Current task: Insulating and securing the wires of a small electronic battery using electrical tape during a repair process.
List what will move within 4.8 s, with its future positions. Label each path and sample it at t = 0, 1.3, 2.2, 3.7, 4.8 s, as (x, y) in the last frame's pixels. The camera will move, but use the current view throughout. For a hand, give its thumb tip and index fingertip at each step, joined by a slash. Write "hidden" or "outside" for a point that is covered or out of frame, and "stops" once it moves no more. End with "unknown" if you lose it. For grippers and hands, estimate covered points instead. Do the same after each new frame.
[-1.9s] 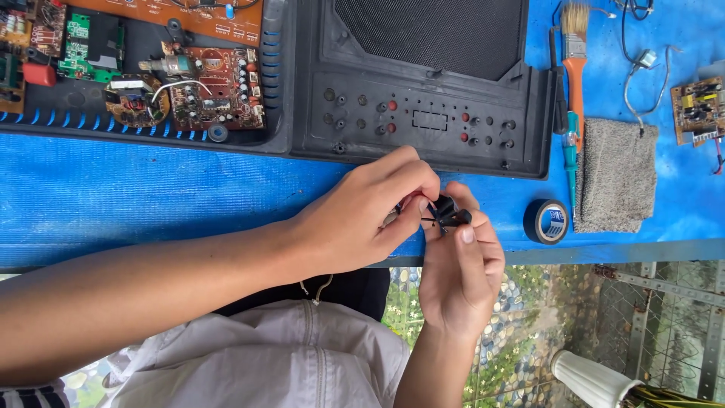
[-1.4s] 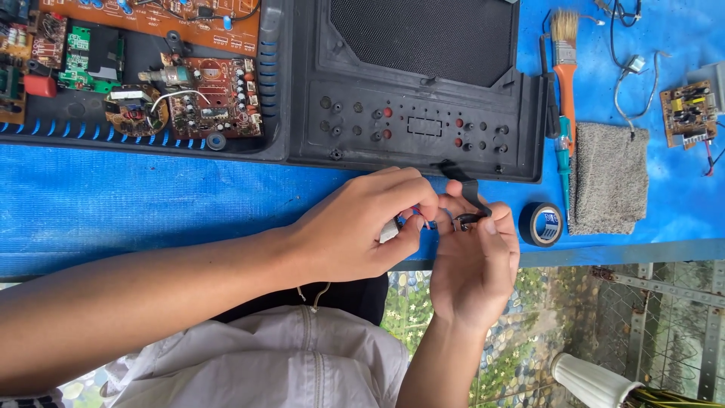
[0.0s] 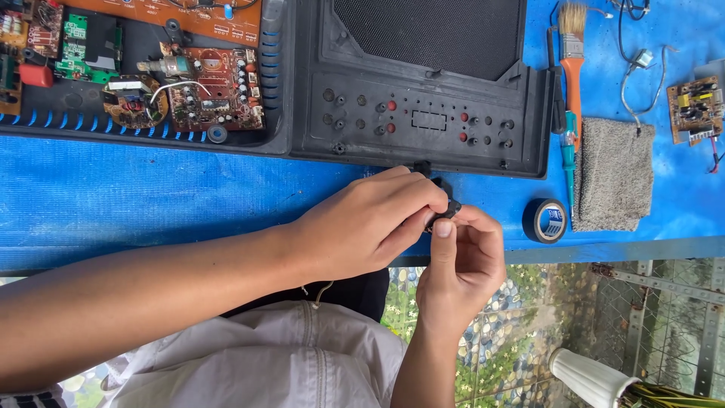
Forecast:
small silver battery with wires: hidden (360, 242) (398, 233) (403, 234) (410, 256)
strip of black electrical tape: (444, 195) (453, 222) (458, 216) (435, 204) (406, 224)
left hand: (429, 210)/(435, 217) (435, 218)/(440, 228) (444, 238)/(458, 203) (434, 199)/(427, 208) (406, 212)/(414, 214)
right hand: (446, 223)/(454, 213) (453, 240)/(442, 232) (442, 230)/(442, 229) (444, 205)/(449, 200) (425, 248)/(460, 242)

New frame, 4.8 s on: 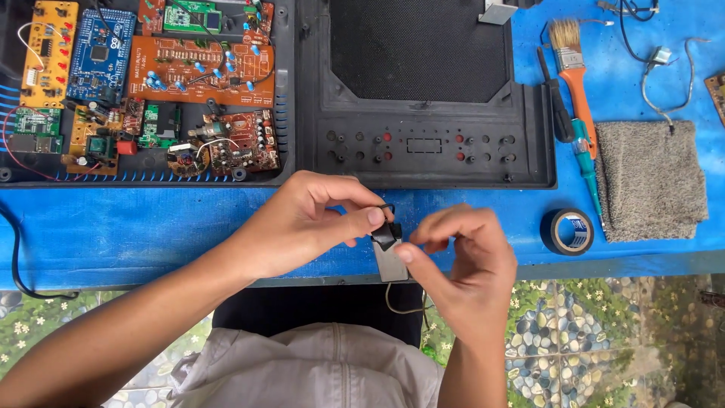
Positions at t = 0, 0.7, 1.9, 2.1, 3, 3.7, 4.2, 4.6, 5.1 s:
small silver battery with wires: (391, 260) (396, 257) (384, 254) (380, 255) (377, 252) (380, 273) (384, 285) stops
strip of black electrical tape: (385, 231) (384, 243) (356, 237) (353, 237) (381, 252) (388, 279) (388, 281) (396, 276) (395, 283)
left hand: (382, 220)/(394, 223) (389, 216)/(391, 234) (382, 206)/(374, 228) (381, 204)/(373, 225) (386, 205)/(377, 221) (404, 242)/(392, 258) (403, 252)/(403, 286) (399, 256)/(396, 280) (365, 246)/(426, 244)
right hand: (397, 249)/(428, 242) (369, 262)/(396, 241) (369, 251)/(377, 219) (359, 257)/(373, 227) (372, 279)/(403, 288) (436, 264)/(419, 254) (431, 264)/(423, 261) (419, 275)/(417, 264) (431, 272)/(425, 265)

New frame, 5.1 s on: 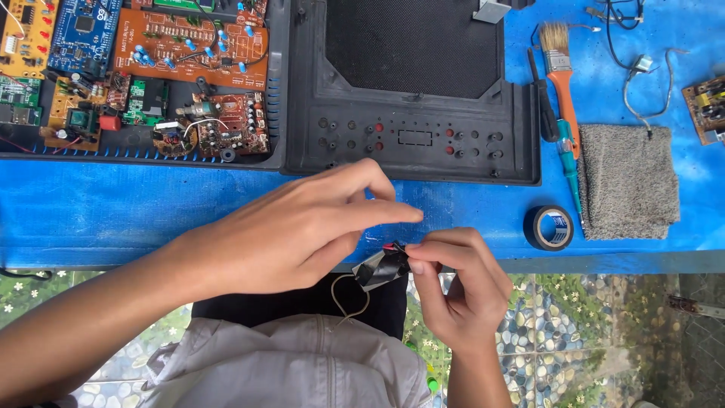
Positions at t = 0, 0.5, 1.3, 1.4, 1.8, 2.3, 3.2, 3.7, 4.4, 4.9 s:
small silver battery with wires: (375, 272) (381, 275) (381, 284) (385, 287) (384, 285) (388, 285) (390, 287) (379, 291) (372, 291) (370, 289)
strip of black electrical tape: (383, 267) (401, 260) (399, 251) (398, 250) (398, 254) (411, 256) (408, 274) (409, 276) (407, 268) (394, 269)
left hand: (355, 229)/(416, 227) (387, 251)/(393, 246) (392, 237)/(431, 220) (391, 245)/(421, 204) (402, 245)/(390, 234) (397, 257)/(397, 250) (389, 255)/(358, 270) (387, 256)/(369, 264) (386, 263)/(386, 248) (380, 238)/(361, 251)
right hand: (418, 257)/(413, 251) (423, 253)/(418, 244) (411, 271)/(424, 259) (411, 278)/(416, 266) (412, 280)/(410, 268) (423, 264)/(424, 261) (422, 280)/(411, 264) (411, 281)/(410, 264) (404, 281)/(431, 258) (408, 262)/(434, 235)

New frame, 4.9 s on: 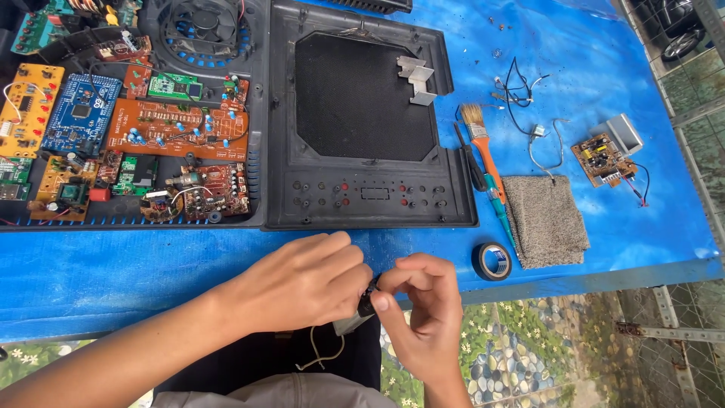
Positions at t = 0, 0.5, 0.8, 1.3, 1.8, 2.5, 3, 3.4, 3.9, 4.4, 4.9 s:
small silver battery with wires: (350, 321) (354, 306) (356, 303) (351, 299) (345, 302) (345, 308) (358, 315) (363, 322) (362, 310) (361, 306) (357, 312)
strip of black electrical tape: (368, 300) (368, 287) (370, 282) (371, 284) (366, 281) (370, 300) (374, 312) (379, 326) (379, 304) (369, 298) (361, 299)
left hand: (355, 275)/(339, 287) (366, 278)/(352, 297) (365, 272)/(354, 296) (364, 264)/(351, 286) (358, 263)/(350, 279) (360, 279)/(352, 293) (372, 290)/(363, 310) (367, 296)/(369, 317) (365, 303)/(360, 302) (372, 298)/(355, 309) (357, 287)/(368, 289)
right hand: (379, 293)/(399, 267) (382, 278)/(386, 271) (385, 282)/(383, 278) (375, 300)/(385, 314) (372, 294)/(364, 318) (401, 307)/(364, 314) (382, 299)/(380, 300) (389, 307)/(386, 316) (388, 292)/(382, 286) (389, 293)/(386, 267) (381, 301)/(373, 294)

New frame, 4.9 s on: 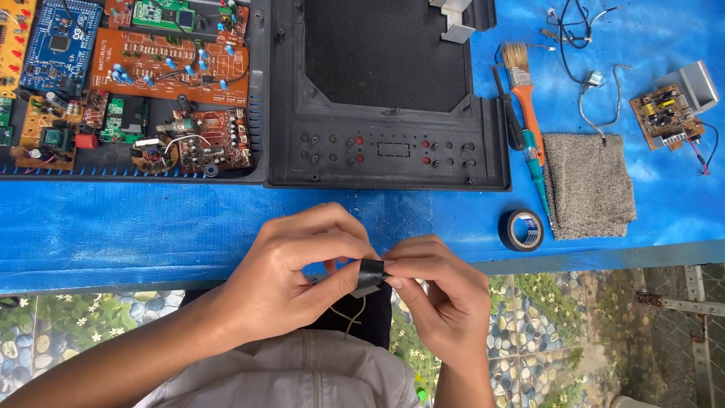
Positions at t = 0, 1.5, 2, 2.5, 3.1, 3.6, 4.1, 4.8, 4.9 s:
small silver battery with wires: (365, 288) (361, 289) (356, 291) (362, 290) (367, 285) (366, 288) (366, 294) (363, 249) (359, 243)
strip of black electrical tape: (370, 273) (378, 263) (382, 269) (387, 269) (397, 264) (397, 278) (377, 284) (378, 236) (370, 226)
left hand: (366, 261)/(379, 264) (371, 244)/(343, 222) (377, 267)/(388, 275) (381, 258)/(382, 289) (379, 254)/(389, 247) (369, 276)/(404, 233) (365, 287)/(386, 268) (353, 236)/(366, 219) (344, 228)/(362, 213)
right hand: (392, 276)/(384, 268) (397, 271)/(394, 264) (401, 263)/(388, 245) (373, 276)/(399, 273) (403, 278)/(419, 255) (417, 295)/(416, 292) (389, 305)/(391, 299) (394, 256)/(397, 251) (391, 248)/(393, 243)

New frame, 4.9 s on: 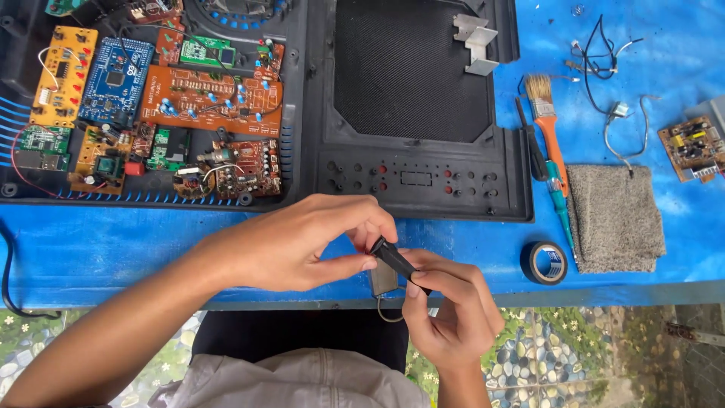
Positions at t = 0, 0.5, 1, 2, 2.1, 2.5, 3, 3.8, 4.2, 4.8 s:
small silver battery with wires: (384, 277) (388, 259) (385, 258) (372, 256) (371, 258) (370, 256) (369, 253) (361, 253) stops
strip of black electrical tape: (395, 261) (412, 235) (420, 219) (405, 224) (400, 229) (399, 225) (401, 221) (387, 212) (380, 209) (376, 209)
left hand: (370, 262)/(388, 248) (383, 237)/(400, 201) (391, 230)/(396, 226) (388, 226)/(389, 224) (388, 225)/(388, 223) (387, 224)/(387, 220) (375, 217)/(406, 205) (373, 210)/(387, 201) (376, 206)/(376, 208) (369, 212)/(383, 196)
right hand: (415, 283)/(416, 278) (435, 248)/(432, 239) (445, 208)/(445, 199) (417, 222)/(428, 214) (406, 228)/(411, 223) (427, 228)/(408, 216) (413, 228)/(417, 198) (386, 227)/(395, 207) (378, 226)/(400, 201) (372, 241)/(399, 200)

